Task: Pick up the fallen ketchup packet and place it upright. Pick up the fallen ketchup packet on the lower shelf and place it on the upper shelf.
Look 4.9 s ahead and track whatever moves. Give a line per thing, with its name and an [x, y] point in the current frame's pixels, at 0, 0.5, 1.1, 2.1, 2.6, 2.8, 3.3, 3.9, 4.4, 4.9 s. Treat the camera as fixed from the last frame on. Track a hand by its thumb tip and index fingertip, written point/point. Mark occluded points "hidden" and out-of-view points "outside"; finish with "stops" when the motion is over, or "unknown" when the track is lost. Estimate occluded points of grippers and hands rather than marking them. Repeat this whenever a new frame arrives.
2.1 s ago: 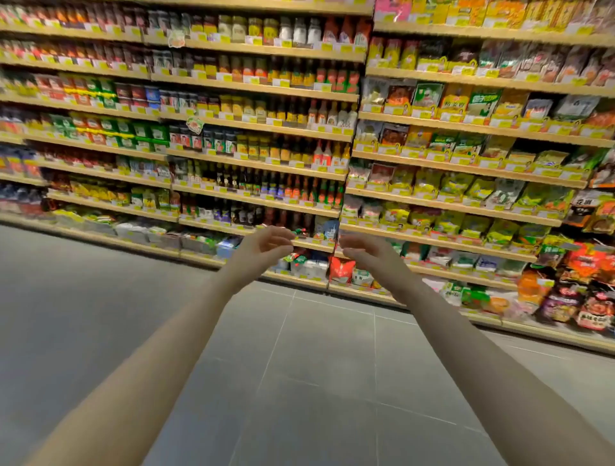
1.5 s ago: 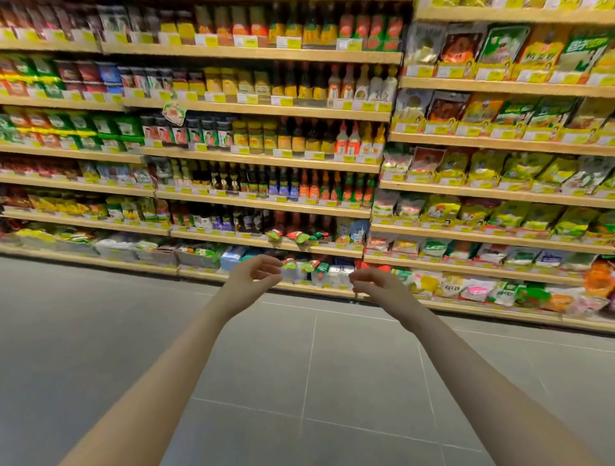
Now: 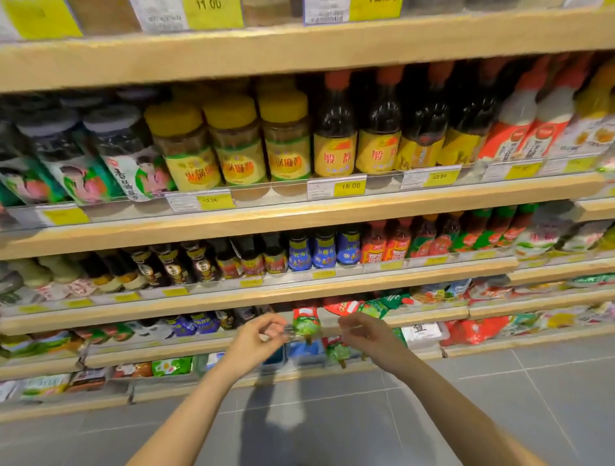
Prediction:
red ketchup pouch with light green top: [306, 320] [305, 322] [301, 320] [297, 281] stops
red ketchup pouch with light green top: [354, 307] [354, 307] [354, 307] [354, 307] [354, 307] [343, 308] [344, 313] [335, 291] [332, 276] [332, 283]
left hand: [285, 337]/[289, 327] [292, 335]/[295, 320] [297, 324]/[300, 319] [270, 332]/[271, 319] [272, 336]/[274, 323] [308, 339]/[310, 325] [338, 318]/[342, 301] [336, 298]/[326, 293] [338, 290]/[317, 274] [339, 304]/[326, 296]
right hand: [339, 334]/[335, 322] [314, 341]/[309, 320] [310, 324]/[304, 321] [293, 297]/[304, 284] [298, 304]/[312, 282] [340, 328]/[345, 302] [352, 330]/[349, 322] [390, 314]/[391, 307] [393, 317]/[392, 306] [393, 319]/[393, 306]

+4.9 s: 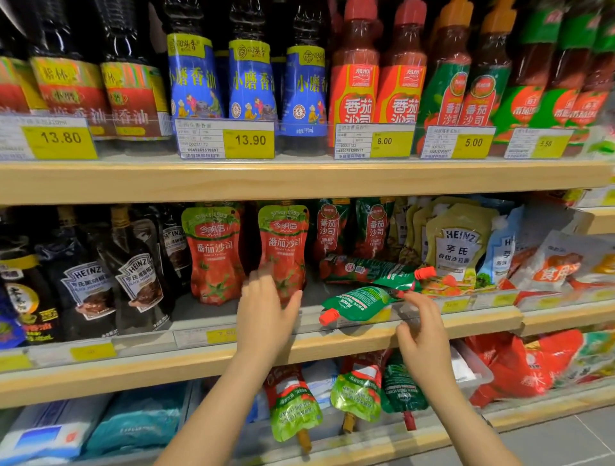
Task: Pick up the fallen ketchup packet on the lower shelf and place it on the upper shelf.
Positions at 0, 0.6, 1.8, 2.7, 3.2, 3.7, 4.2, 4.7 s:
dark green ketchup pouch with red cap: [372, 273] [367, 273] [369, 293] [408, 256] [398, 250] [401, 248] [406, 244] [406, 244]
dark green ketchup pouch with red cap: [363, 302] [363, 302] [289, 304] [321, 289] [315, 290] [323, 292] [350, 286] [350, 260]
left hand: [297, 292]/[273, 280] [307, 312]/[310, 285] [365, 323]/[366, 283] [321, 299]/[316, 286] [289, 309]/[289, 297] [295, 319]/[293, 304] [338, 304]/[318, 258] [357, 287]/[326, 264]
right hand: [403, 321]/[400, 293] [411, 284]/[409, 269] [409, 292]/[390, 280] [409, 252]/[418, 264] [391, 275]/[411, 264] [377, 279]/[397, 259] [366, 293]/[356, 272] [380, 268]/[379, 255]

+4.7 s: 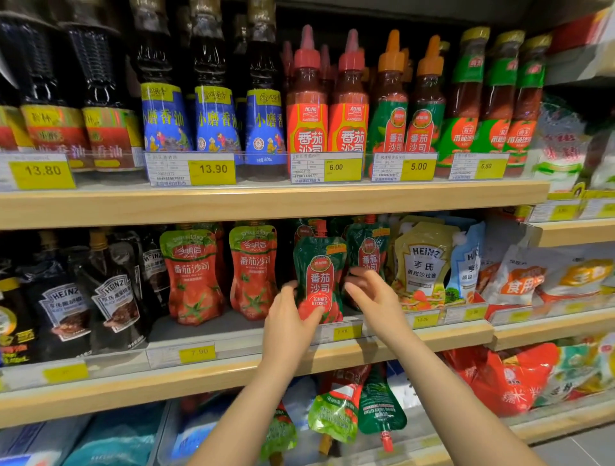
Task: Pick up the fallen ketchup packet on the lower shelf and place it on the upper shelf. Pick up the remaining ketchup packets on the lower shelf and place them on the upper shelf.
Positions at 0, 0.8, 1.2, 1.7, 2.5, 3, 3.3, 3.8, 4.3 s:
dark green ketchup pouch with red cap: [320, 277] [317, 264] stops
dark green ketchup pouch with red cap: [380, 404] [380, 404] [380, 404] [380, 404] [391, 405] [440, 424] [423, 428] [412, 384] [410, 316]
left hand: [325, 302]/[297, 282] [331, 288]/[292, 276] [327, 292]/[296, 278] [363, 409]/[363, 381] [310, 434]/[343, 387] [411, 431]/[416, 381] [433, 444]/[428, 411] [417, 440]/[408, 398] [344, 339]/[327, 311]
right hand: [346, 284]/[347, 271] [377, 295]/[393, 292] [372, 288]/[387, 271] [397, 376]/[400, 353] [407, 420]/[400, 416] [461, 411]/[445, 409] [441, 408]/[441, 383] [417, 363]/[420, 343] [404, 329]/[412, 299]

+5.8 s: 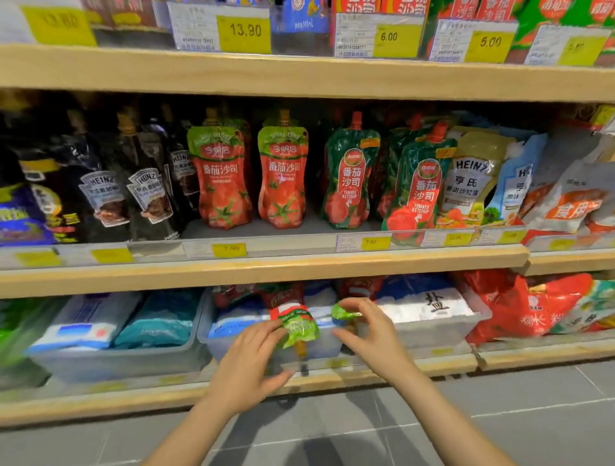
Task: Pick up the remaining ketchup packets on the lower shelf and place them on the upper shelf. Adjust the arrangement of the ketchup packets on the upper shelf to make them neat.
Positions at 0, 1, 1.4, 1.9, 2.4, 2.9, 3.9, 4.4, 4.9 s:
red ketchup pouch with light green top: [292, 315] [290, 308] [306, 314] [263, 257] [197, 181] [208, 192] stops
dark green ketchup pouch with red cap: [235, 294] [235, 294] [235, 294] [235, 294] [235, 294] [235, 294] [255, 295] [272, 331] [299, 298]
left hand: [292, 366]/[286, 331] [291, 322]/[300, 290] [308, 306]/[312, 293] [264, 253]/[267, 245] [186, 262]/[183, 242] [186, 261]/[185, 239] [247, 348]/[243, 325] [255, 351]/[267, 316] [292, 273]/[301, 276]
right hand: [332, 328]/[337, 305] [311, 300]/[307, 299] [326, 258]/[318, 265] [273, 287]/[272, 256] [213, 202]/[220, 180] [217, 223]/[225, 202] [286, 307]/[287, 297] [286, 346]/[287, 337] [300, 325]/[302, 291]

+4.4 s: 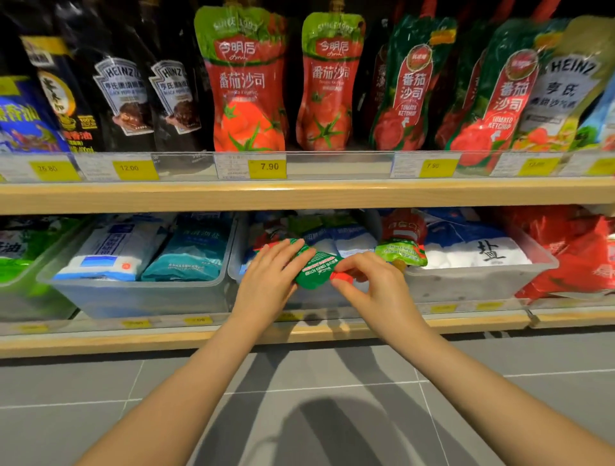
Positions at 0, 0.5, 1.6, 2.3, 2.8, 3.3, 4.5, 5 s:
dark green ketchup pouch with red cap: [312, 266] [354, 218] [434, 82] stops
red ketchup pouch with light green top: [402, 240] [402, 240] [402, 240] [402, 240] [402, 240] [410, 245] [351, 71] [342, 101]
left hand: [291, 289]/[306, 252] [348, 187]/[358, 190] [432, 118]/[423, 82] [406, 150]/[401, 126] [341, 311]/[338, 265] [348, 311]/[343, 259] [361, 105]/[339, 76] [355, 131]/[324, 108]
right hand: [332, 278]/[333, 269] [354, 249]/[353, 216] [517, 148]/[515, 134] [517, 171]/[517, 155] [397, 280]/[398, 243] [411, 280]/[396, 256] [475, 162]/[468, 155] [462, 160]/[463, 150]

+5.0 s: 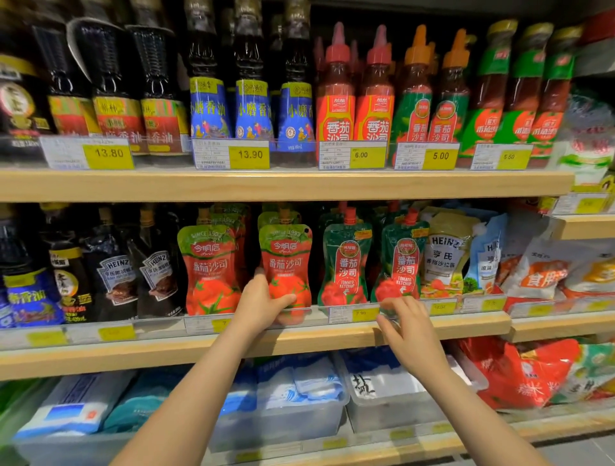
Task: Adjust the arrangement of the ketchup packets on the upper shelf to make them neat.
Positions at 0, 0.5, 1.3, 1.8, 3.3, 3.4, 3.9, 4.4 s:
red ketchup pouch with light green top: [286, 271] [283, 271] [278, 268] [276, 270] [278, 261] [277, 261] [282, 260] [283, 268]
left hand: [296, 294]/[274, 272] [234, 296]/[183, 262] [232, 295]/[201, 265] [355, 294]/[330, 255] [303, 285]/[256, 261] [300, 292]/[256, 268] [300, 288]/[270, 268] [250, 283]/[192, 265]
right hand: [377, 314]/[378, 305] [274, 289]/[309, 260] [264, 284]/[302, 269] [378, 285]/[413, 266] [339, 284]/[377, 258] [329, 282]/[370, 259] [326, 282]/[359, 269] [371, 278]/[409, 260]

